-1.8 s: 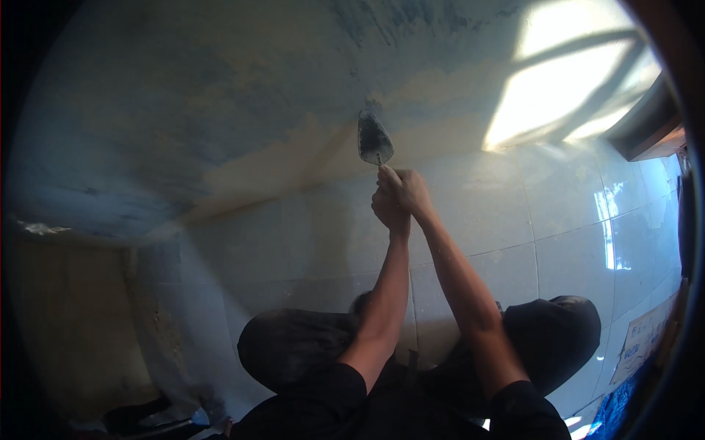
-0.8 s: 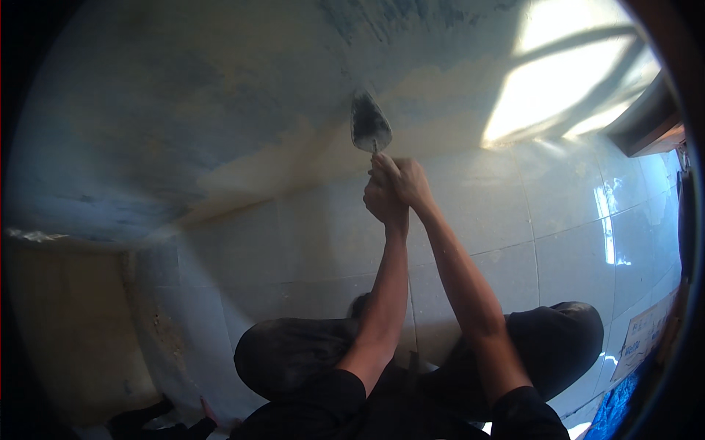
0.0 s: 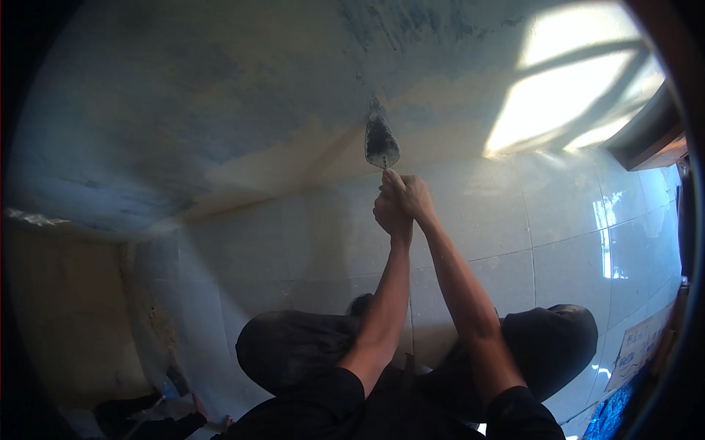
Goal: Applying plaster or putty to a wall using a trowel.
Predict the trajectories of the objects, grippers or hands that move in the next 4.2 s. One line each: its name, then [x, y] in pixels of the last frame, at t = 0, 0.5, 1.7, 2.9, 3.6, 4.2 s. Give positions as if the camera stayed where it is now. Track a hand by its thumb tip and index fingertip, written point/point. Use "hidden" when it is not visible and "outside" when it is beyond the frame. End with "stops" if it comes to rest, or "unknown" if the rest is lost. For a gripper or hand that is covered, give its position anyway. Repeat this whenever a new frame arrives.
pointed metal trowel: [382, 148] [378, 137] [378, 133] [381, 140] [380, 138] [370, 113]
left hand: [392, 173]/[394, 189] [386, 167]/[383, 176] [382, 167]/[393, 184] [385, 165]/[395, 183] [382, 164]/[394, 182] [382, 150]/[394, 166]
right hand: [387, 166]/[390, 180] [382, 158]/[383, 174] [384, 162]/[384, 177] [388, 160]/[387, 172] [385, 160]/[383, 172] [382, 145]/[382, 162]

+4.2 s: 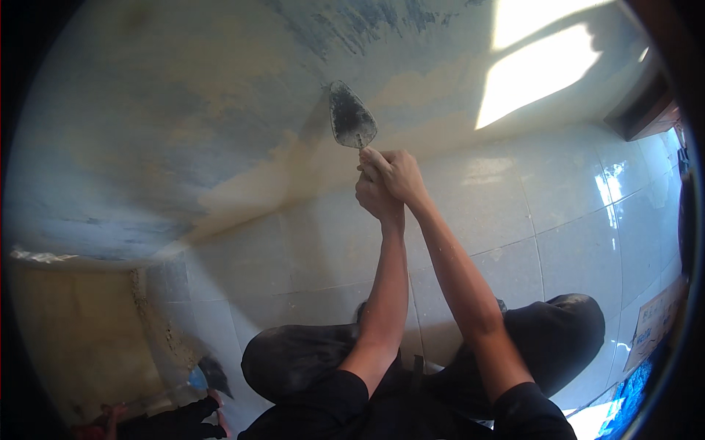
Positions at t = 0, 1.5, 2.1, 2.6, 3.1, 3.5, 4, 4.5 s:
pointed metal trowel: [354, 124] [375, 155] [370, 113] [382, 149] [377, 147] [371, 143] [377, 149] [399, 143]
left hand: [370, 159]/[385, 173] [382, 181]/[392, 196] [379, 148]/[379, 160] [401, 175]/[393, 180] [391, 176]/[397, 187] [380, 173]/[392, 187] [387, 172]/[399, 187] [411, 174]/[405, 183]
right hand: [368, 155]/[372, 172] [381, 175]/[383, 190] [376, 141]/[373, 153] [389, 168]/[390, 179] [386, 173]/[390, 185] [380, 169]/[382, 183] [387, 166]/[392, 180] [400, 165]/[401, 178]

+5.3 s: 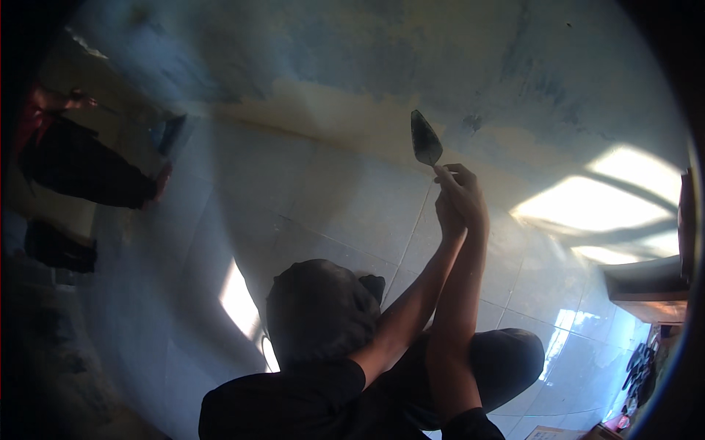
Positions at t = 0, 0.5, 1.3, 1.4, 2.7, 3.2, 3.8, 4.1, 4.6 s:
pointed metal trowel: [427, 146] [438, 149] [401, 126] [429, 143] [416, 125] [424, 128] [413, 129] [419, 133] [430, 143]
left hand: [448, 181]/[460, 187] [476, 169]/[499, 181] [424, 149]/[449, 168] [445, 164]/[465, 186] [447, 162]/[467, 181] [444, 159]/[466, 182] [440, 158]/[463, 177] [437, 160]/[459, 182] [444, 167]/[463, 191]
right hand: [438, 166]/[442, 172] [526, 177]/[541, 197] [557, 245]/[562, 259] [558, 253]/[562, 266] [568, 252]/[571, 268] stops

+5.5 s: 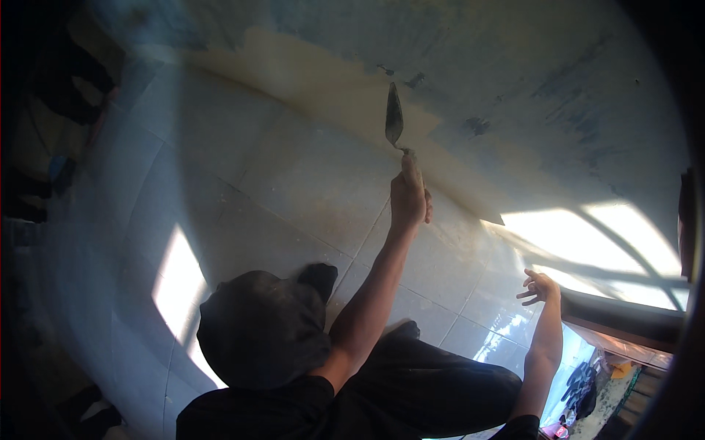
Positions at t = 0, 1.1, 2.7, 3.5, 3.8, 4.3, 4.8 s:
pointed metal trowel: [393, 124] [356, 89] [376, 105] [386, 112] [357, 94] [359, 98] [346, 89]
left hand: [406, 155]/[424, 185] [377, 113]/[409, 135] [390, 137]/[411, 167] [397, 146]/[416, 180] [379, 122]/[402, 153] [367, 125]/[388, 158] [364, 107]/[385, 140]
right hand: [527, 270]/[526, 285] [535, 283]/[533, 297] [532, 272]/[530, 286] [533, 277]/[531, 292] [536, 275]/[533, 291] [535, 276]/[532, 290] [531, 284]/[527, 298]

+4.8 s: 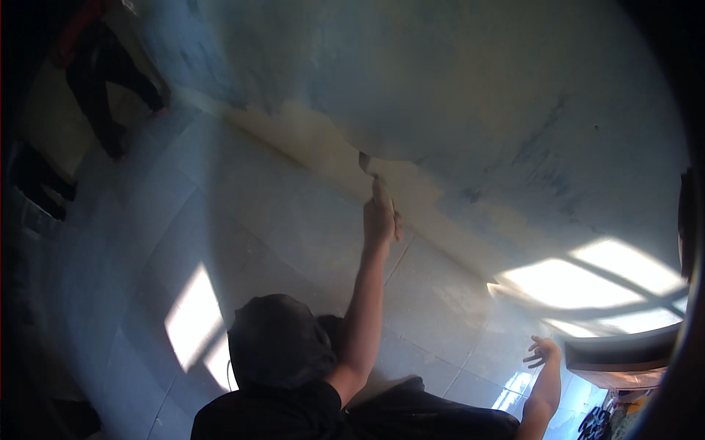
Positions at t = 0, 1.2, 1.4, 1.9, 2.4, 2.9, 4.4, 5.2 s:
pointed metal trowel: [365, 162] [416, 152] [416, 148] [408, 127] [406, 145] [409, 133] [429, 174] [426, 174]
left hand: [379, 178]/[396, 206] [415, 187]/[416, 194] [414, 179]/[419, 196] [412, 173]/[417, 202] [408, 182]/[414, 207] [409, 171]/[414, 190] [426, 207]/[425, 217] [426, 202]/[426, 227]
right hand: [534, 335]/[531, 349] [530, 326]/[527, 340] [532, 323]/[530, 337] stops

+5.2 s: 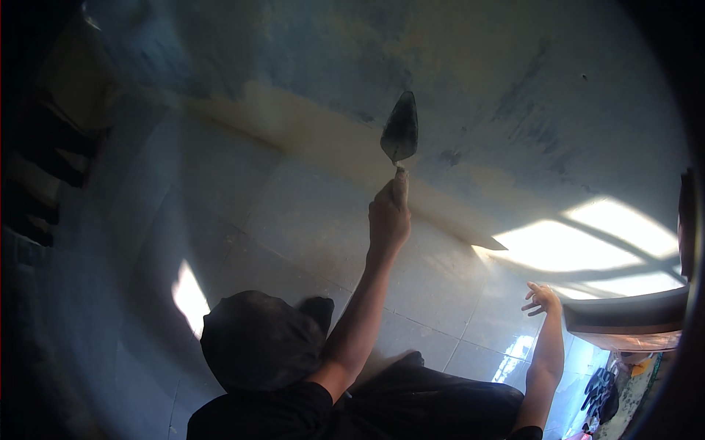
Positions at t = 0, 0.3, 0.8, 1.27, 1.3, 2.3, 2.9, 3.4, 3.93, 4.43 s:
pointed metal trowel: [399, 139] [395, 146] [375, 119] [387, 148] [385, 145] [385, 163] [380, 155] [385, 137] [365, 133] hidden
left hand: [400, 169]/[405, 195] [396, 172]/[401, 191] [382, 159]/[395, 181] [388, 181]/[392, 205] [386, 175]/[391, 200] [387, 191]/[393, 204] [379, 174]/[382, 189] [384, 170]/[386, 187] [379, 172]/[395, 183] unknown
right hand: [530, 282]/[529, 298] [529, 284]/[528, 301] [534, 283]/[532, 299] [529, 281]/[528, 298] [529, 281]/[528, 298] [529, 284]/[528, 300] [527, 286]/[526, 303] [530, 275]/[530, 292] [531, 279]/[528, 294] [512, 255]/[510, 270]

